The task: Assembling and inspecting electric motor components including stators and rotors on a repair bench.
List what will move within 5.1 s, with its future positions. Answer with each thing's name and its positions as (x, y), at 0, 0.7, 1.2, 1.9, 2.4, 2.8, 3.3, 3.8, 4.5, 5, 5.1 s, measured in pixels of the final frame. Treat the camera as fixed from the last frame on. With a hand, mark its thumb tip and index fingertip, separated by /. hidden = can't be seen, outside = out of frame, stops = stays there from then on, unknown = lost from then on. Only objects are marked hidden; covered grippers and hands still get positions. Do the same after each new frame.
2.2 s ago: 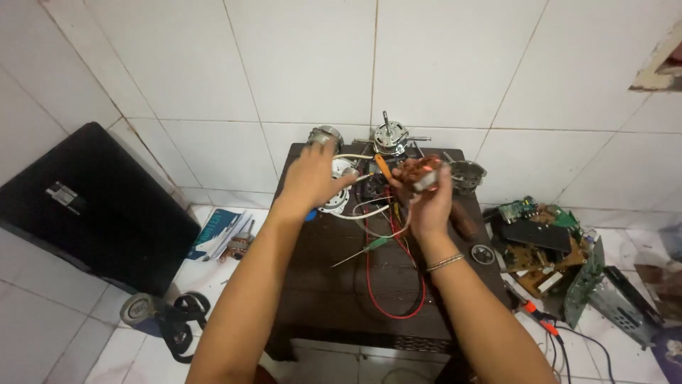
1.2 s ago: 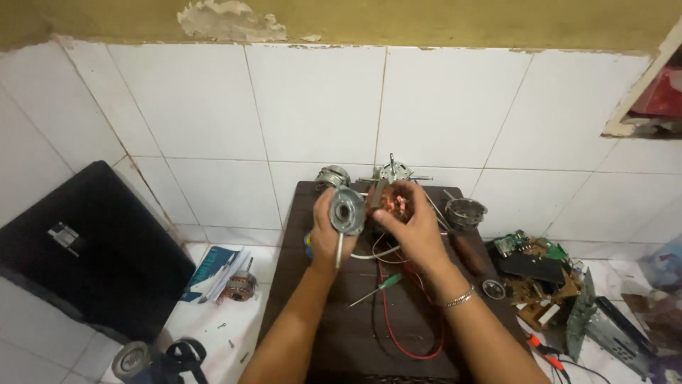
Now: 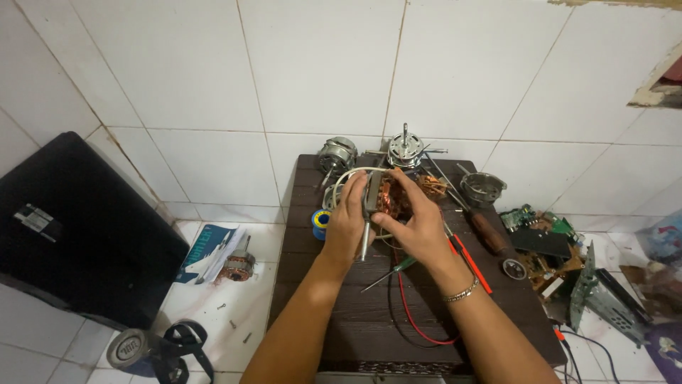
copper-wound stator: (384, 196) (407, 189) (377, 203) (379, 212) (378, 211) (376, 210) (323, 188) (296, 183) (306, 182) (314, 185) (322, 187)
grey metal motor end cover: (365, 195) (384, 188) (360, 201) (366, 208) (365, 207) (363, 207) (320, 195) (294, 190) (304, 185) (309, 186) (316, 187)
rotor with steel shaft: hidden hidden hidden hidden hidden hidden hidden hidden (363, 165) (392, 197) (393, 196)
left hand: (370, 213)/(365, 177) (385, 228)/(378, 167) (348, 186)/(365, 174) (376, 165)/(377, 187) (369, 173)/(371, 188) (361, 180)/(362, 185) (305, 169)/(321, 166) (274, 178)/(290, 174) (283, 180)/(298, 173) (298, 181)/(310, 172) (306, 184)/(309, 172)
right hand: (371, 217)/(391, 170) (393, 216)/(419, 163) (359, 229)/(386, 182) (388, 239)/(381, 189) (383, 240)/(380, 191) (378, 238)/(378, 190) (426, 179)/(437, 159) (375, 194)/(370, 183) (348, 182)/(364, 179) (387, 205)/(397, 186) (384, 211)/(394, 180)

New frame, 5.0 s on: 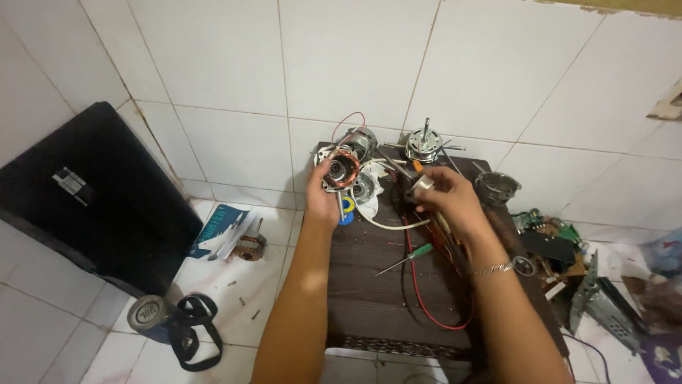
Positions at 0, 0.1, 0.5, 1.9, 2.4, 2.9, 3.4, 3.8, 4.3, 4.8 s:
copper-wound stator: (340, 170) (347, 172) (361, 172) (373, 172) (374, 172) (376, 173) (378, 178) (375, 179) (365, 178) (377, 178)
grey metal motor end cover: (335, 171) (342, 172) (350, 170) (359, 169) (359, 169) (362, 170) (361, 172) (359, 171) (356, 174) (365, 173)
rotor with steel shaft: (418, 186) (420, 184) (402, 190) (396, 184) (392, 185) (392, 185) (385, 185) (383, 186) (365, 179) (388, 181)
left hand: (326, 165)/(336, 158) (333, 167)/(336, 157) (349, 165)/(349, 150) (383, 171)/(364, 149) (383, 171)/(367, 150) (386, 174)/(370, 153) (373, 163)/(369, 154) (371, 161)/(367, 154) (344, 159)/(355, 159) (372, 158)/(375, 150)
right hand: (413, 192)/(423, 176) (410, 197)/(422, 169) (395, 202)/(402, 179) (390, 194)/(407, 171) (386, 194)/(399, 173) (381, 198)/(397, 171) (381, 199)/(393, 176) (378, 198)/(390, 173) (391, 192)/(398, 167) (378, 195)/(397, 169)

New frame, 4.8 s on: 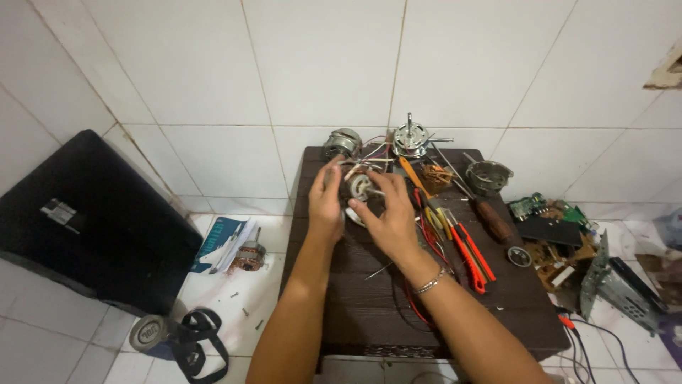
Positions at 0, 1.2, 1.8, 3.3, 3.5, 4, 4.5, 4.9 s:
rotor with steel shaft: (360, 187) (365, 196) (364, 199) (356, 194) (360, 199) (363, 196) (367, 198) (369, 199)
left hand: (341, 165)/(346, 156) (358, 177)/(341, 159) (353, 180)/(335, 162) (336, 165)/(342, 172) (346, 166)/(349, 170) (352, 168)/(347, 168) (346, 164)/(337, 167) (357, 166)/(348, 168)
right hand: (351, 203)/(369, 174) (360, 199)/(370, 191) (354, 206)/(369, 191) (349, 208)/(364, 179) (347, 208)/(365, 185) (351, 206)/(371, 185) stops

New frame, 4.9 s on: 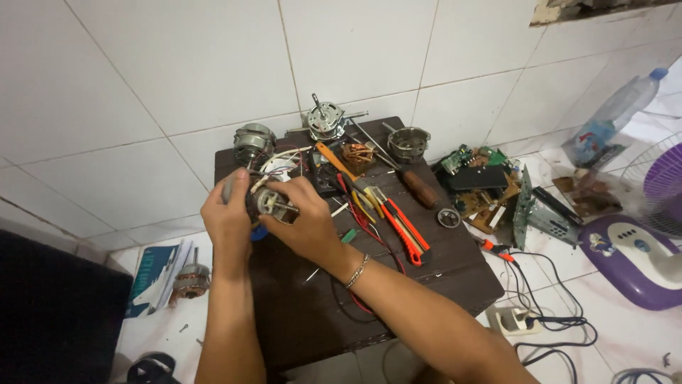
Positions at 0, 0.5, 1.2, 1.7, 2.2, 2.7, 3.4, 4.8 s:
copper-wound stator: (257, 198) (225, 191) (243, 192) (234, 198) (219, 207) (252, 225) (252, 222) (227, 232)
grey metal motor end cover: (231, 190) (213, 189) (237, 184) (225, 187) (211, 188) (232, 195) (226, 194) (200, 202)
rotor with steel shaft: (269, 202) (235, 190) (275, 187) (268, 197) (255, 206) (278, 217) stops
left hand: (252, 166)/(246, 169) (192, 175)/(203, 172) (211, 178)/(229, 158) (233, 169)/(231, 161) (223, 173)/(213, 164) (256, 189)/(234, 174) (237, 183)/(214, 163) (180, 186)/(186, 182)
right hand: (257, 213)/(269, 184) (249, 219)/(265, 173) (248, 209)/(272, 174) (257, 208)/(271, 179) (251, 217)/(258, 188) (264, 209)/(271, 201) (269, 209)/(275, 198) (268, 238)/(274, 212)

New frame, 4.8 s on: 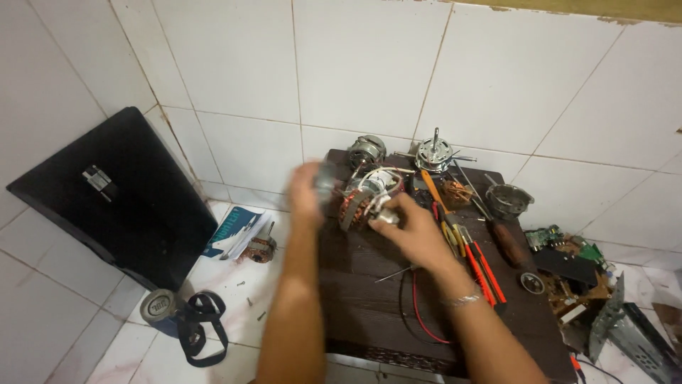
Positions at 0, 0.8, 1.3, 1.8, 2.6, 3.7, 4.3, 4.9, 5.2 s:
copper-wound stator: (357, 209) (363, 233) (363, 233) (363, 233) (363, 233) (363, 233) (363, 233) (365, 231) (386, 199)
grey metal motor end cover: (325, 182) (318, 184) (325, 181) (333, 181) (335, 182) (347, 188) (313, 182) (308, 184) (329, 181)
rotor with steel shaft: (386, 214) (447, 216) (369, 197) (364, 196) (369, 189) (355, 188) (318, 180) (312, 181) (335, 184)
left hand: (319, 164)/(320, 163) (301, 160)/(324, 168) (309, 159)/(335, 164) (321, 159)/(329, 166) (327, 160)/(336, 155) (340, 165)/(351, 169) (289, 169)/(310, 166) (283, 169)/(307, 166) (313, 164)/(324, 163)
right hand: (372, 231)/(382, 212) (447, 223)/(445, 206) (362, 208)/(365, 183) (360, 212)/(350, 189) (365, 177)/(377, 174) (341, 197)/(363, 192) (391, 181)/(395, 180) (352, 258)/(387, 194) (377, 218)/(413, 176)

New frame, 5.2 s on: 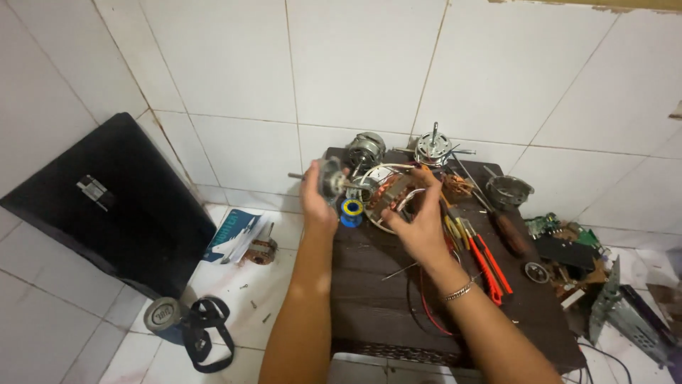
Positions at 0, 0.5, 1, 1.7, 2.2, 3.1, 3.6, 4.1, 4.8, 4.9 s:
copper-wound stator: (392, 196) (395, 191) (395, 186) (399, 186) (398, 187) (411, 193) (403, 188) stops
grey metal motor end cover: (330, 179) (373, 185) (374, 182) (377, 182) (378, 183) (395, 185) (387, 183) stops
rotor with steel shaft: (337, 182) (375, 188) (381, 190) (383, 190) (383, 190) (394, 194) stops
left hand: (314, 162)/(325, 161) (377, 171)/(368, 163) (373, 163)/(383, 166) (375, 173)/(373, 166) (378, 174)/(376, 168) (406, 189)/(401, 171) (394, 182)/(391, 169) (393, 179)/(391, 171) (401, 182)/(393, 176) (400, 181)/(392, 176)
right hand: (382, 215)/(416, 171) (383, 214)/(430, 166) (375, 214)/(432, 168) (381, 212)/(440, 166) (380, 214)/(435, 165) (393, 217)/(412, 178) (389, 215)/(411, 174) (386, 217)/(408, 175) stops

